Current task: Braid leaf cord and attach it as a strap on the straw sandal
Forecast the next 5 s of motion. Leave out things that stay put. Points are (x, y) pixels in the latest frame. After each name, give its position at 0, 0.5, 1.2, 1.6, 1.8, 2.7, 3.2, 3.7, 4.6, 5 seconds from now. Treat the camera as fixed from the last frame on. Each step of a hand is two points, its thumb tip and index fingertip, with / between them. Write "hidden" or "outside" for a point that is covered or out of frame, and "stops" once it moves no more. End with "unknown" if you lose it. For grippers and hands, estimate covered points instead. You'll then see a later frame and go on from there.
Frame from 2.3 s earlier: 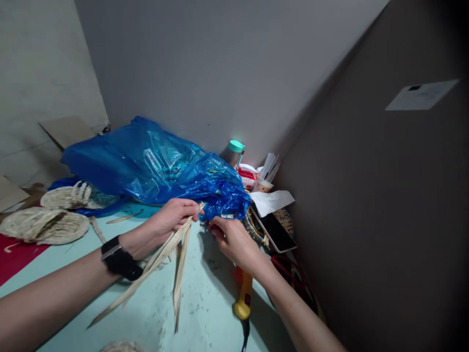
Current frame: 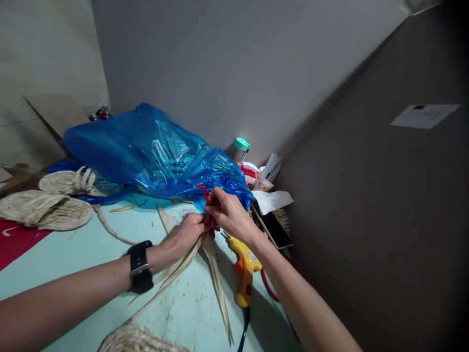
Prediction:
bunch of dried leaf strips: (202, 243) (197, 239) (197, 239) (196, 240) (193, 241) (202, 242) (205, 246) (200, 246) (209, 246) (213, 250)
red string: (206, 196) (216, 203) (211, 216) hidden hidden hidden hidden hidden (219, 219) (219, 219)
left hand: (212, 227)/(210, 233) (214, 217)/(205, 230) (209, 216)/(208, 213) (211, 221)/(209, 219) (211, 219)/(208, 215) (206, 222)/(210, 218) (202, 225)/(210, 222) (203, 224)/(210, 227) (218, 228)/(209, 235) (222, 239)/(218, 241)
right hand: (209, 208)/(210, 206) (215, 213)/(218, 213) (214, 230)/(216, 219) (211, 224)/(208, 211) (210, 221)/(204, 217) (211, 218)/(207, 222) (208, 225)/(206, 216) (214, 221)/(213, 219) (224, 230)/(222, 229) (225, 244)/(219, 249)

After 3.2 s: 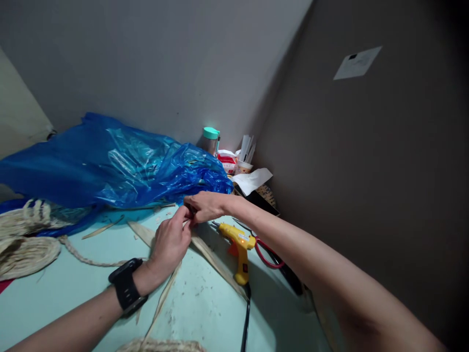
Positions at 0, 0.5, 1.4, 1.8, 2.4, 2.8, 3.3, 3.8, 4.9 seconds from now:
left hand: (187, 223)/(194, 217) (188, 221)/(196, 222) (202, 221)/(195, 231) (209, 230)/(206, 233) (207, 226)/(204, 235) (205, 228)/(201, 240) (210, 229)/(208, 232) (206, 233)/(205, 234) (201, 274)/(207, 280)
right hand: (193, 221)/(189, 213) (198, 216)/(197, 214) (207, 221)/(207, 221) (213, 233)/(209, 240) (214, 234)/(213, 246) (202, 246)/(199, 257) (211, 234)/(207, 235) (201, 234)/(201, 230) (202, 238)/(202, 252)

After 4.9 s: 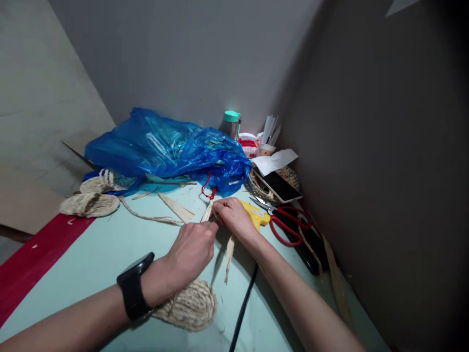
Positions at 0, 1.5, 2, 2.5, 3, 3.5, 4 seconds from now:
bunch of dried leaf strips: (210, 213) (211, 207) (204, 219) (201, 222) (206, 218) (210, 211) (213, 218)
left hand: (213, 234)/(219, 241) (216, 204)/(214, 215) unknown
right hand: (217, 207)/(215, 219) (213, 221)/(208, 220) (219, 206)/(213, 204) (213, 201)/(215, 201) (212, 204)/(210, 218) (212, 203)/(213, 217) (213, 205)/(206, 214)

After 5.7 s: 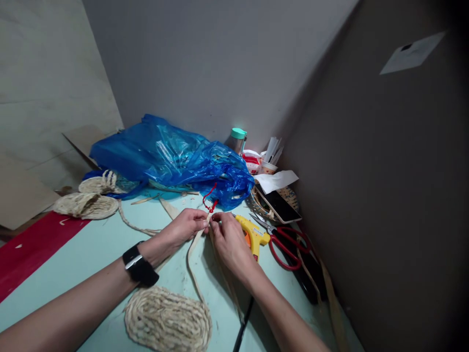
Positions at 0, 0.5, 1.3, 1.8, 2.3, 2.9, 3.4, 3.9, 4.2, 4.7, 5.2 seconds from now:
bunch of dried leaf strips: (205, 229) (202, 234) (209, 227) (212, 236) (213, 235) (209, 225) (207, 235) (207, 237) (214, 227) (212, 237) (208, 237)
left hand: (214, 219)/(212, 226) (208, 227)/(209, 223) (208, 248)/(214, 244) (215, 226)/(216, 228) (217, 224)/(215, 229) (215, 229)/(210, 236) (215, 231)/(210, 236) (206, 231)/(206, 238) (216, 247)/(218, 254) (216, 223)/(214, 230) (216, 233)/(206, 244)
right hand: (216, 219)/(213, 219) (210, 222)/(207, 235) (211, 226)/(209, 237) (210, 225)/(205, 237) (217, 229)/(216, 240) (207, 246)/(206, 243) (213, 226)/(211, 240) (211, 231)/(210, 239) (215, 229)/(213, 237) (213, 228)/(210, 232) (216, 232)/(215, 243)

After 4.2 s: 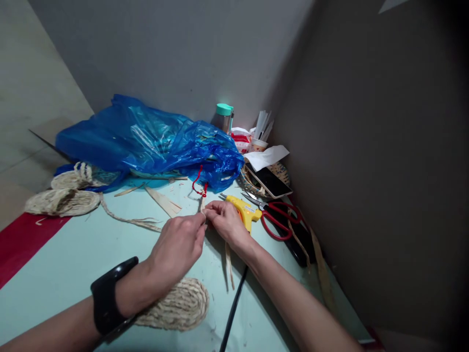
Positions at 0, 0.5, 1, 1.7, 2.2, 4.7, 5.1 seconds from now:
bunch of dried leaf strips: (203, 209) (202, 219) (198, 220) (190, 221) (194, 226) (202, 213) (200, 213)
left hand: (206, 229)/(209, 234) (204, 205)/(203, 212) (205, 215)/(196, 226) (200, 217)/(199, 220) (196, 217)/(195, 224) unknown
right hand: (205, 212)/(203, 220) (203, 210)/(200, 215) (206, 214)/(206, 225) (201, 208)/(198, 218) (198, 215)/(205, 229) (207, 217)/(206, 226) (196, 234)/(190, 242)

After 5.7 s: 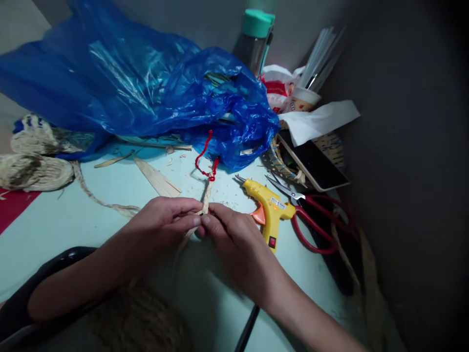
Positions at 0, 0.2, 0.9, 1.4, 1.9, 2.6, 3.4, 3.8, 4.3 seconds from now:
bunch of dried leaf strips: (204, 208) (204, 216) (207, 225) (193, 224) (197, 215) (194, 225) (203, 224) (203, 227) (201, 228)
right hand: (206, 215)/(203, 233) (207, 215)/(213, 241) (204, 221)/(188, 235) (210, 238)/(202, 240) (199, 255)/(196, 248) (195, 221)/(196, 243) (200, 230)/(186, 241) (201, 232)/(193, 262) (210, 237)/(208, 240)

